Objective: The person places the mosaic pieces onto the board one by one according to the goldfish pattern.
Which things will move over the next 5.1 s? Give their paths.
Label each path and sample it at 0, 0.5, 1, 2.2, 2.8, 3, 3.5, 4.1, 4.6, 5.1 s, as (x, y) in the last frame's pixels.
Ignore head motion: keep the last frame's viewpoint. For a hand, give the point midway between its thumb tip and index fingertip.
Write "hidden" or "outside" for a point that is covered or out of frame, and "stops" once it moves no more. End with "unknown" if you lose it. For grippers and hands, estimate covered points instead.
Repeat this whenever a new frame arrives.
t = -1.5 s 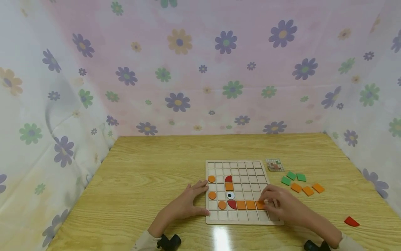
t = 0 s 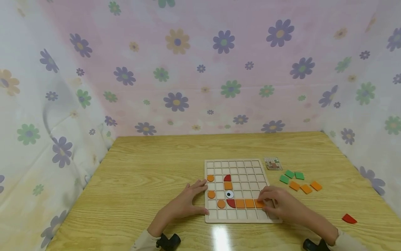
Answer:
orange square tile: (259, 204) (259, 203) (259, 204) (253, 198) (239, 194) stops
right hand: (263, 207) (261, 207) (261, 207) (254, 202) (241, 198) (240, 198) (253, 195) (276, 189) (290, 186) (296, 188)

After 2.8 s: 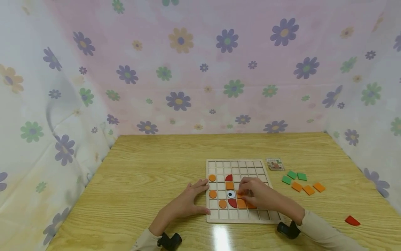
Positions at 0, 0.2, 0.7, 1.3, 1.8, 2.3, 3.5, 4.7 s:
orange square tile: (297, 187) (297, 187) (297, 187) (297, 187) (297, 187) (298, 187) (282, 186) (255, 193)
right hand: (243, 198) (242, 198) (255, 196) (279, 190) (293, 187) (298, 189) (286, 188) (257, 195)

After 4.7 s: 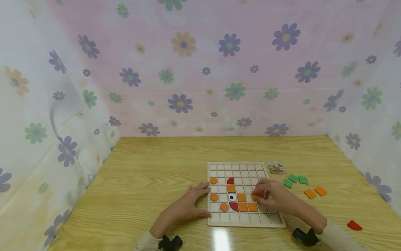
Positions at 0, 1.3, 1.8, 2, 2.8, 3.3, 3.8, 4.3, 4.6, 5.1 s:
orange square tile: (310, 194) (310, 194) (310, 194) (310, 194) (310, 194) (310, 194) (310, 193) (298, 190) (289, 188) (274, 185)
right hand: (258, 198) (256, 199) (271, 193) (277, 192) (294, 190) (306, 193) (311, 196) (300, 193) (291, 190) (275, 188)

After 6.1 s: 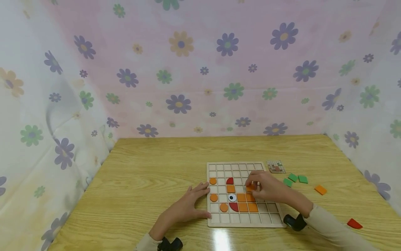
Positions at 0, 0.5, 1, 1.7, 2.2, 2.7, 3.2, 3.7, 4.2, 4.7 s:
orange square tile: (251, 188) (241, 189) stops
orange square tile: (321, 190) (321, 190) (321, 190) (321, 190) (321, 190) (321, 190) (321, 190) (321, 189) (313, 188) (298, 185)
right hand: (252, 190) (244, 191) (242, 193) (262, 191) (282, 189) (299, 188) (313, 189) (322, 193) (315, 191) (299, 188)

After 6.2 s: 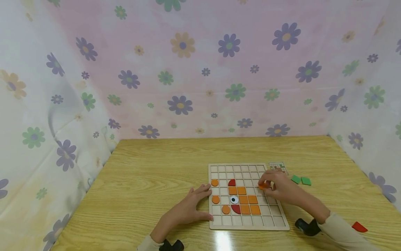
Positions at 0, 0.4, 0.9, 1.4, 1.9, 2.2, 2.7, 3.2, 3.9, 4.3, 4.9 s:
orange square tile: (264, 186) (257, 188) (251, 190) stops
red quarter-circle tile: (359, 227) (359, 227) (359, 227) (359, 227) (359, 227) (359, 227) (353, 223) (348, 219) (330, 208) (328, 207) (311, 204)
right hand: (265, 188) (258, 191) (253, 194) (264, 195) (293, 197) (318, 203) unknown

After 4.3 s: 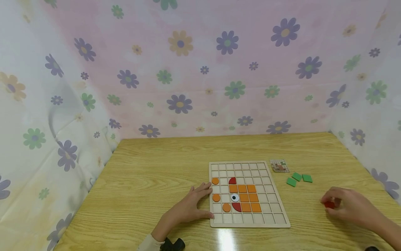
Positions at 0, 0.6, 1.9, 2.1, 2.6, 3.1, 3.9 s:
red quarter-circle tile: (330, 204) (312, 201) (275, 203) (272, 203) (266, 206) stops
right hand: (329, 209) (312, 205) (275, 208) (272, 208) (266, 210) (265, 209) (274, 201)

